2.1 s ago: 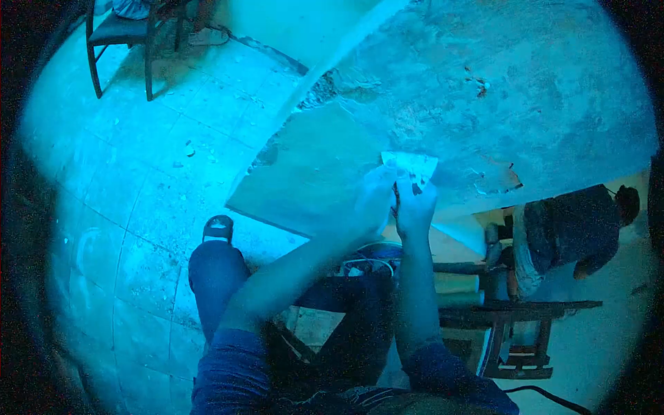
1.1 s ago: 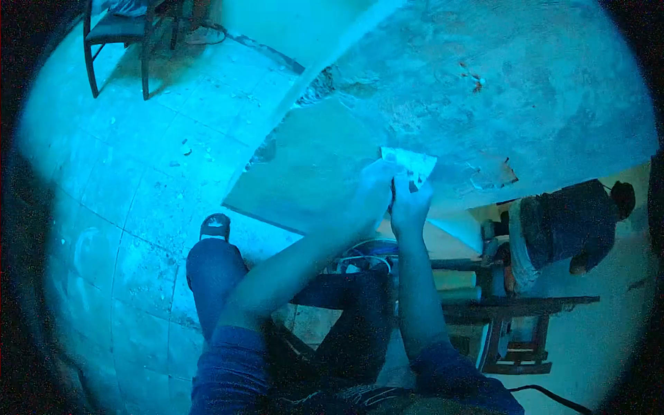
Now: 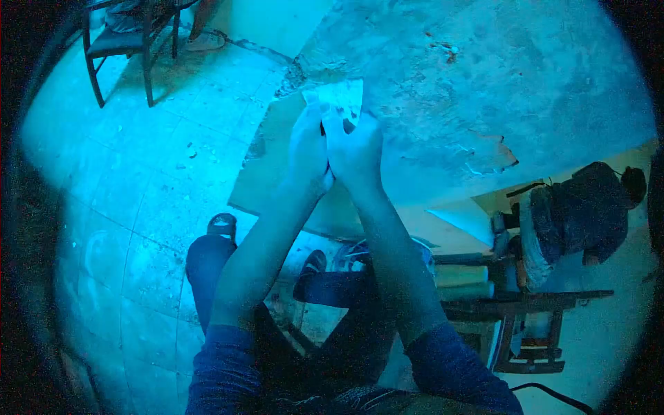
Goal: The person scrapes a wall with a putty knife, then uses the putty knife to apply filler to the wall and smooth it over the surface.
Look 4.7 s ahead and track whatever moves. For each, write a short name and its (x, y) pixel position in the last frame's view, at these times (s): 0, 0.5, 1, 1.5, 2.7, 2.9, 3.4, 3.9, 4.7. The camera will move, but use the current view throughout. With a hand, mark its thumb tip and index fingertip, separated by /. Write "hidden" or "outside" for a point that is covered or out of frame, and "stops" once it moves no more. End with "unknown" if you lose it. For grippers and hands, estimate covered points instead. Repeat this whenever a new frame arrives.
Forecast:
putty knife with wide metal blade: (335, 105) (386, 150) (385, 150) (384, 149) (369, 134) (363, 129) (360, 120) (366, 130) (356, 122)
left hand: (318, 104)/(337, 114) (367, 144)/(381, 156) (368, 141)/(379, 158) (365, 135)/(383, 151) (347, 123)/(369, 141) (344, 117)/(366, 135) (336, 109)/(354, 132) (353, 126)/(368, 138) (342, 116)/(353, 124)
right hand: (331, 110)/(330, 118) (379, 152)/(381, 143) (382, 144)/(378, 149) (380, 139)/(378, 141) (362, 129)/(360, 130) (357, 122)/(354, 124) (350, 118)/(348, 125) (360, 127)/(356, 132) (345, 116)/(342, 117)

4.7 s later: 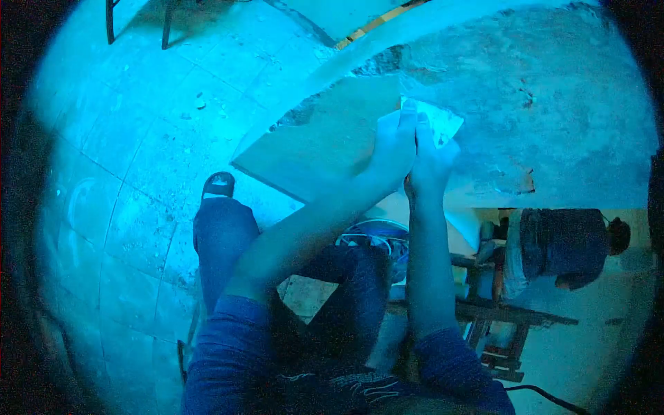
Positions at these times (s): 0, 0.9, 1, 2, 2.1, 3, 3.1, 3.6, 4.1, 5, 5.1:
putty knife with wide metal blade: (428, 124) (429, 123) (425, 118) (423, 104) (428, 123) (434, 131) (436, 135) (429, 119) (430, 114) (408, 89) (423, 98)
left hand: (418, 114)/(423, 124) (416, 98)/(415, 118) (411, 104)/(418, 126) (411, 112)/(406, 108) (413, 119)/(410, 115) (428, 114)/(419, 129) (426, 111)/(423, 137) (409, 98)/(414, 118) (420, 98)/(416, 118) (385, 63)/(398, 98) (405, 84)/(408, 101)
right hand: (422, 116)/(417, 115) (421, 113)/(415, 115) (414, 115)/(408, 118) (409, 104)/(405, 102) (424, 114)/(415, 112) (423, 124)/(418, 122) (428, 128)/(423, 126) (416, 107)/(407, 109) (418, 111)/(412, 111) (395, 87)/(386, 92) (409, 99)/(398, 102)

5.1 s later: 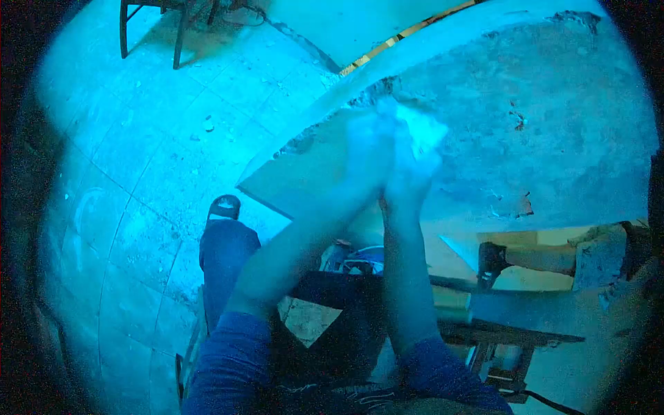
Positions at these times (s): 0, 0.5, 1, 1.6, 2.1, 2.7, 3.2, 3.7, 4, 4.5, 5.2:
putty knife with wide metal blade: (415, 128) (411, 125) (452, 187) (428, 148) (413, 144) (415, 142) (413, 142) (414, 140) (389, 114) (474, 262) (412, 333)
left hand: (396, 114)/(402, 131) (398, 119)/(386, 130) (444, 167)/(438, 192) (420, 153)/(419, 155) (392, 134)/(407, 155) (394, 131)/(404, 155) (394, 132)/(402, 154) (398, 131)/(405, 153) (390, 125)/(382, 127) (462, 254)/(460, 237) (162, 325)/(154, 320)
right hand: (401, 129)/(391, 132) (397, 123)/(388, 126) (444, 186)/(436, 180) (419, 145)/(415, 148) (404, 140)/(397, 142) (407, 141)/(399, 141) (406, 141)/(395, 142) (407, 138)/(403, 138) (382, 114)/(377, 118) (461, 245)/(451, 245) (411, 325)/(410, 327)

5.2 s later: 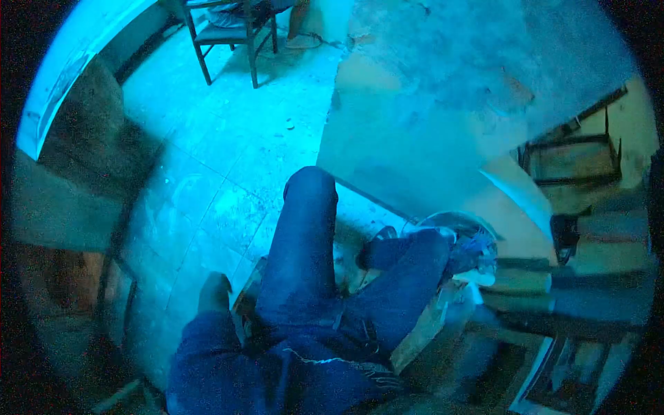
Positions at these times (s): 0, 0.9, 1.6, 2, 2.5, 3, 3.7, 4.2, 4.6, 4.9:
putty knife with wide metal blade: (469, 294) (490, 280) (353, 169) (359, 154) (366, 187) (368, 196) (368, 202) (370, 210) stops
left hand: (232, 271)/(227, 268) (249, 272)/(252, 277) (235, 297)/(235, 306) (222, 285)/(225, 296) (226, 288)/(225, 292) (148, 210)/(146, 203) (215, 218)/(210, 212) (220, 263)/(218, 263) (222, 248)/(217, 247) (225, 238)/(222, 239)
right hand: (468, 284)/(466, 287) (483, 270)/(479, 272) (352, 172)/(351, 174) (359, 158)/(361, 161) (362, 192)/(368, 191) (365, 203)/(369, 207) (366, 206)/(369, 210) (364, 211)/(368, 213) (367, 213)/(371, 215) (364, 215)/(366, 215)

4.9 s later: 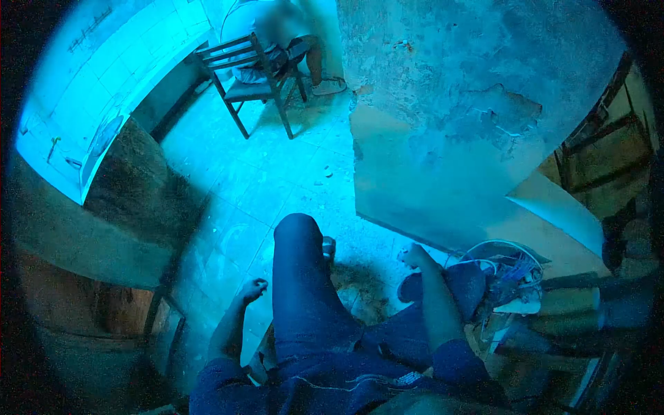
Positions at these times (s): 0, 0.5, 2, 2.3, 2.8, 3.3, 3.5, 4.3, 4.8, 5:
putty knife with wide metal blade: (406, 252) (389, 234) (407, 141) (410, 144) (404, 138) (401, 137) (404, 140) (420, 148) (417, 147) (414, 147)
left hand: (267, 284)/(265, 286) (293, 222)/(298, 217) (427, 189)/(431, 173) (426, 194)/(429, 177) (422, 188)/(431, 172) (419, 186)/(430, 169) (419, 188)/(432, 170) (411, 193)/(435, 184) (413, 191)/(427, 179) (412, 188)/(425, 177)
right hand: (400, 257)/(403, 257) (390, 241)/(389, 241) (403, 164)/(403, 163) (403, 163)/(403, 162) (395, 167)/(395, 165) (389, 175)/(389, 173) (390, 175)/(390, 172) (408, 168)/(408, 164) (399, 166)/(399, 162) (392, 171)/(392, 167)

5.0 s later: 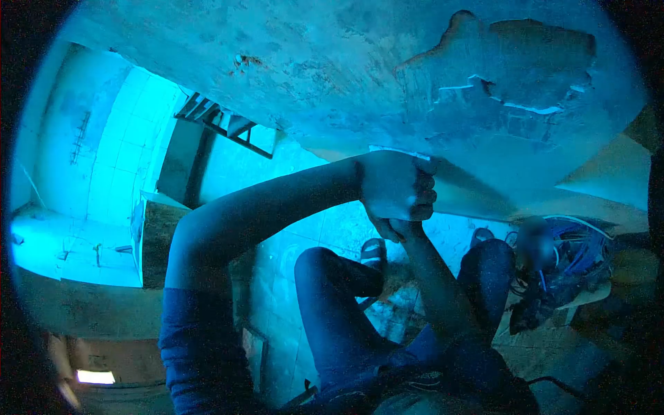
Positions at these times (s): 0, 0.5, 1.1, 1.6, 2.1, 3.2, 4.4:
putty knife with wide metal blade: (400, 153) (397, 150) (397, 147) (407, 149) (410, 149) (425, 174) (394, 154)
left hand: (400, 229)/(415, 207) (402, 227)/(414, 203) (395, 225)/(409, 200) (392, 226)/(407, 199) (395, 228)/(411, 200) (437, 239)/(452, 218) (372, 155)/(391, 165)
right hand: (387, 189)/(388, 179) (391, 183)/(391, 173) (384, 184)/(385, 173) (383, 189)/(384, 177) (384, 187)/(385, 174) (444, 200)/(444, 178) (392, 159)/(393, 149)

